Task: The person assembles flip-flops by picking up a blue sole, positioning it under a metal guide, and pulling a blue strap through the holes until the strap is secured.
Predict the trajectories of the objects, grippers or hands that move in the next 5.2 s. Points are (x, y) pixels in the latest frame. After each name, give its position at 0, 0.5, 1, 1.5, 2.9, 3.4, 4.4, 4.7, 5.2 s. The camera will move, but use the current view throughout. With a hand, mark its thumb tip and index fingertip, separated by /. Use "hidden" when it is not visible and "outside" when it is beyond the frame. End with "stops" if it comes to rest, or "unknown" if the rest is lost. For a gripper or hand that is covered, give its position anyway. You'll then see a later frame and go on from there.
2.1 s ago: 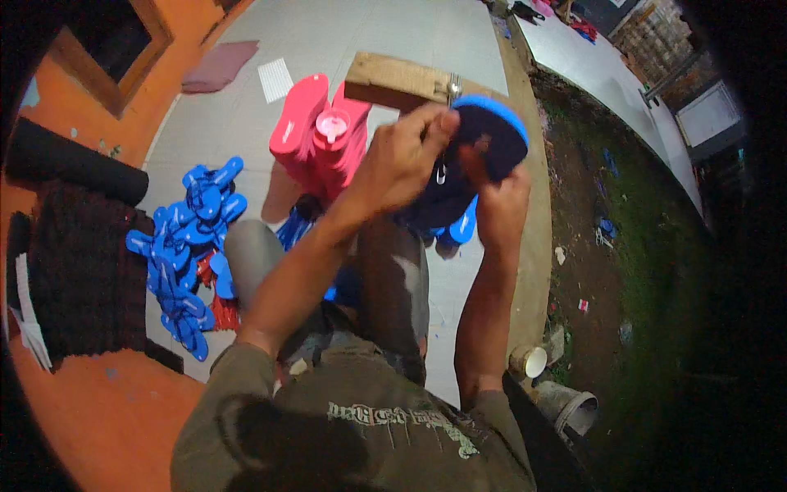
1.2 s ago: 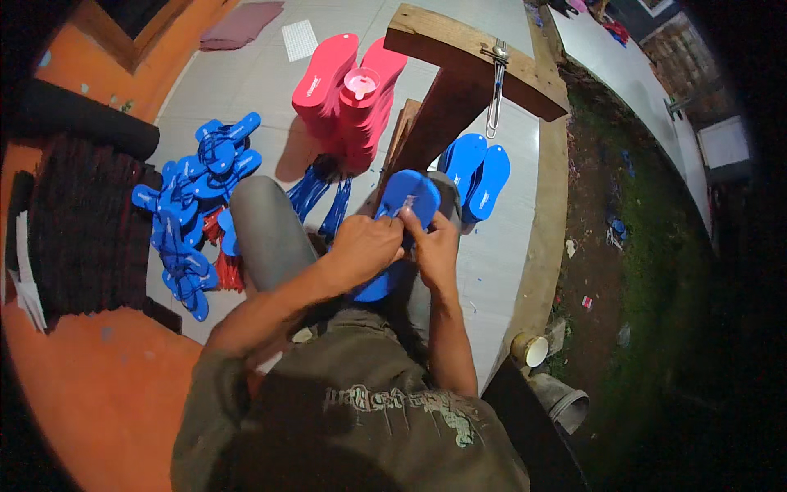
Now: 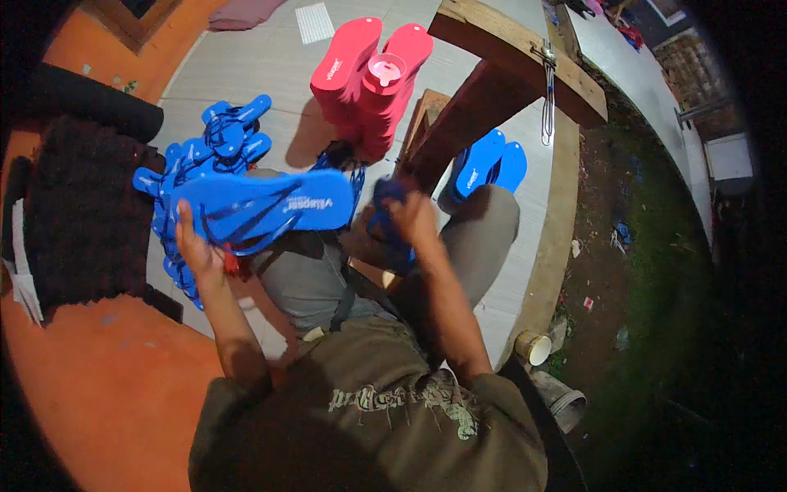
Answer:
blue flip-flop with strap: (261, 207) (392, 201) (408, 238) (407, 266) hidden hidden hidden hidden hidden
blue flip-flop with strap: (393, 224) (428, 275) (434, 278) (402, 247) hidden hidden hidden hidden hidden
blue flip-flop sole: (480, 162) (480, 162) (480, 162) (480, 162) (489, 226) (535, 169) (504, 28) stops
blue flip-flop sole: (510, 169) (510, 169) (510, 169) (510, 169) (510, 169) (510, 169) (510, 169) (510, 156) (484, 177)
left hand: (184, 202)/(197, 190) (367, 148)/(366, 148) (399, 187)/(397, 187) (365, 243)/(367, 227) (474, 231)/(473, 206) (510, 181)/(520, 158) (412, 119)/(388, 101) (487, 150)/(479, 140) (486, 175)/(473, 170)
right hand: (390, 201)/(404, 195) (476, 254)/(479, 246) (447, 277)/(460, 263) (451, 252)/(459, 221) (495, 235)/(505, 213) (553, 197)/(567, 187) (522, 163)/(543, 169) (488, 172)/(513, 179) (497, 200)/(523, 182)

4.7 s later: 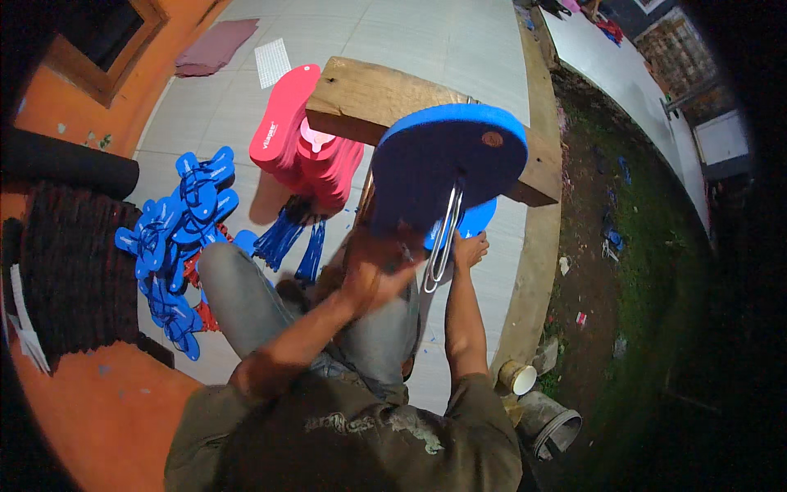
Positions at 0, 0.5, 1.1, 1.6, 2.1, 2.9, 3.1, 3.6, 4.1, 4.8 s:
blue flip-flop sole: (475, 218) (402, 319) (426, 307) (449, 173) (445, 181) stops
blue flip-flop strap: hidden hidden hidden hidden (315, 260) (335, 284) (383, 339) (350, 300) (357, 331) (372, 326)
blue flip-flop strap: hidden hidden hidden hidden (317, 242) (289, 319) (294, 288) (280, 295) stops
left hand: (421, 261)/(413, 250) (414, 300)/(406, 285) (394, 314)/(416, 300) (417, 160)/(340, 130) (320, 252)/(309, 246) (317, 262)/(323, 264) (246, 222)/(258, 232) (347, 273)/(350, 261) (305, 241)/(307, 255) (335, 233)/(339, 248)
right hand: (456, 231)/(484, 233) (422, 330)/(465, 288) (445, 327)/(460, 318) (480, 182)/(586, 181) (371, 287)/(376, 284) (339, 283)/(336, 278) (458, 343)/(447, 352) (369, 283)/(369, 280) (444, 372)/(424, 380) (443, 376)/(429, 388)

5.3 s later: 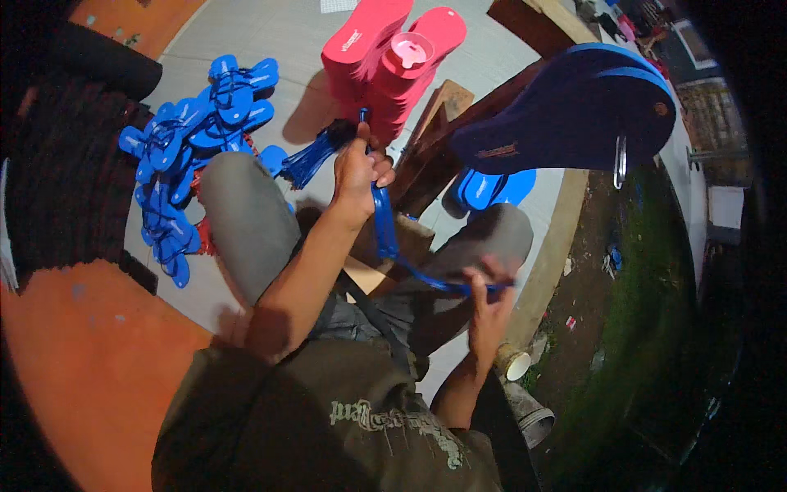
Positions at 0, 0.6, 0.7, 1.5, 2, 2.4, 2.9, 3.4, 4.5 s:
blue flip-flop strap: (391, 246) (399, 213) (391, 216) (387, 235) (382, 197) (398, 218) (377, 209) (352, 203) (394, 221)
left hand: (361, 123)/(373, 143) (408, 169)/(412, 186) (397, 176)/(399, 192) (395, 223)/(394, 226) (371, 210)/(376, 218) (399, 240)/(393, 240) (377, 228)/(372, 239) (356, 216)/(363, 228) (381, 262)/(377, 258)
right hand: (484, 272)/(507, 259) (410, 261)/(400, 253) (411, 263)/(399, 257) (401, 257)/(399, 251) (390, 251)/(391, 242) (386, 255)/(388, 249) (384, 256)/(383, 240) (372, 262)/(367, 252) (428, 193)/(409, 183)

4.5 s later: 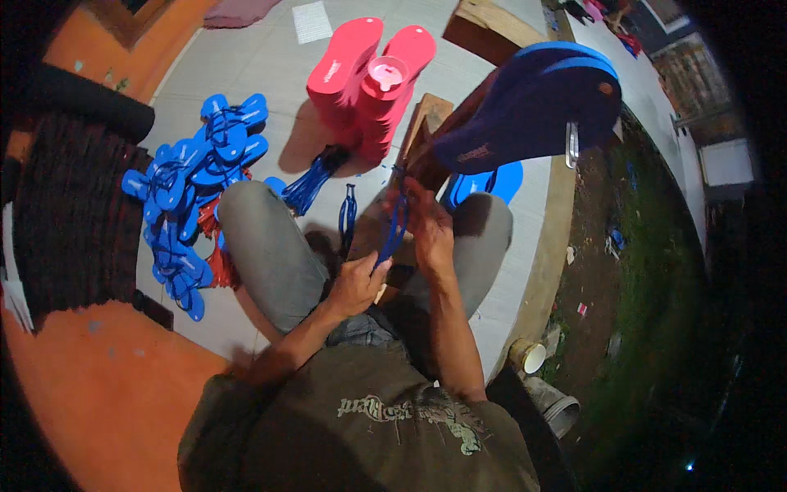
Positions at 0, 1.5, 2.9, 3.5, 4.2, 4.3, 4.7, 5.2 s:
blue flip-flop sole: (536, 119) (536, 119) (545, 121) (560, 162) (529, 250) (517, 273) (521, 268) (498, 199)
blue flip-flop strap: (393, 228) (545, 176) (564, 180) (551, 240) (540, 196) (532, 213) (531, 216) (494, 251)
left hand: (386, 266)/(382, 263) (380, 277)/(372, 242) (533, 81)/(527, 81) (595, 128)/(556, 111) (565, 252)/(549, 209) (558, 284)/(542, 231) (573, 189)/(554, 199) (518, 233)/(482, 209)
right hand: (420, 197)/(403, 190) (554, 172)/(560, 177) (575, 138)/(586, 116) (591, 155)/(588, 149) (546, 251)/(560, 217) (536, 274)/(548, 242) (542, 277)/(556, 241) (537, 211)/(551, 197)

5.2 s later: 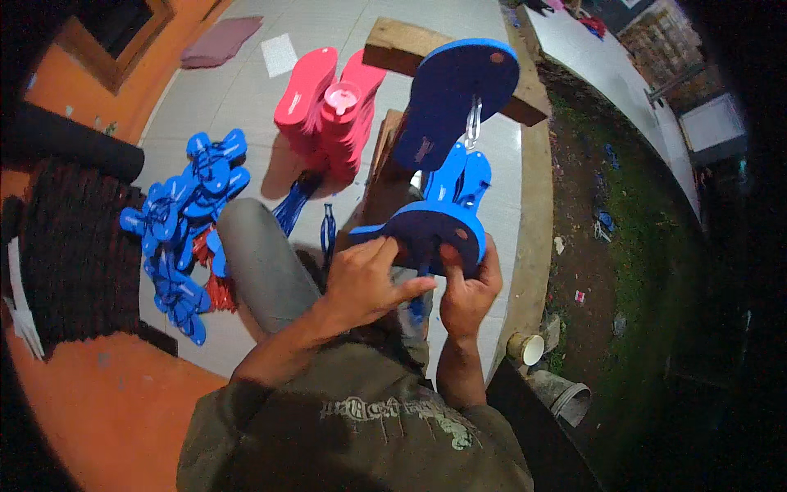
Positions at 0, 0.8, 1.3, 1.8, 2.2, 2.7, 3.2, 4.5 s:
blue flip-flop sole: (421, 240) (366, 229) (360, 210) (424, 216) (415, 214) (434, 178) (446, 95) (448, 80)
blue flip-flop strap: (421, 285) (366, 259) (359, 245) (339, 244) (352, 237) (366, 229) (378, 223) (434, 130)
left hand: (427, 272)/(398, 254) (369, 307)/(364, 321) (300, 182)/(328, 180) (259, 163)/(246, 152) (409, 207)/(412, 174) (424, 169)/(436, 145) (402, 124)/(368, 125) (432, 45)/(418, 29)
right hand: (446, 249)/(458, 234) (385, 198)/(402, 194) (400, 261)/(415, 238) (420, 221)/(425, 204) (436, 220)/(433, 198) (467, 177)/(466, 155) (409, 175)/(411, 166) (463, 144)/(456, 153)

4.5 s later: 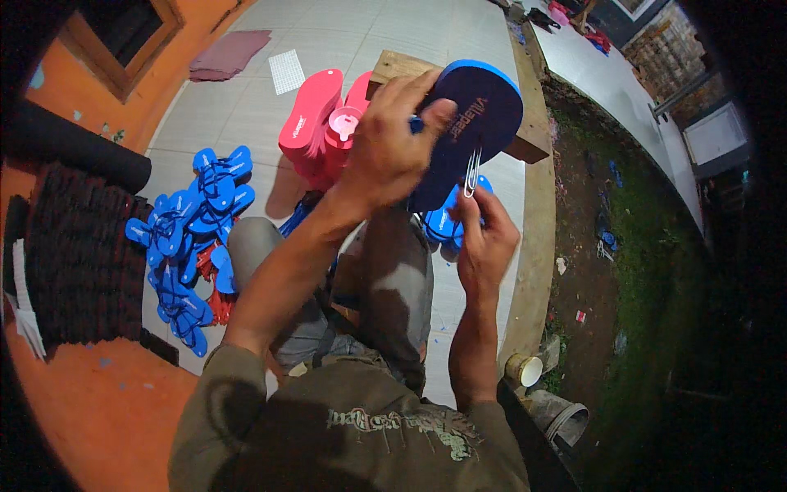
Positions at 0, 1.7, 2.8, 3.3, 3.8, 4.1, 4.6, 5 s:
blue flip-flop sole: (461, 133) (470, 129) (463, 148) (450, 271) (484, 241) (486, 225) (494, 150) (499, 151)
blue flip-flop strap: (443, 178) (455, 208) (438, 214) (444, 196) (450, 179) (436, 187) (415, 200) (460, 213)
left hand: (448, 99)/(433, 73) (494, 116)/(473, 100) (469, 109)/(472, 117) (454, 269)/(439, 233) (447, 235)/(455, 205) (452, 218)/(454, 200) (407, 194)/(404, 179) (463, 222)/(450, 207)
right hand: (471, 194)/(463, 200) (471, 221)/(456, 210) (495, 144)/(489, 139) (452, 271)/(466, 245) (488, 246)/(498, 231) (490, 227)/(499, 215) (489, 152)/(510, 134) (490, 156)/(509, 136)

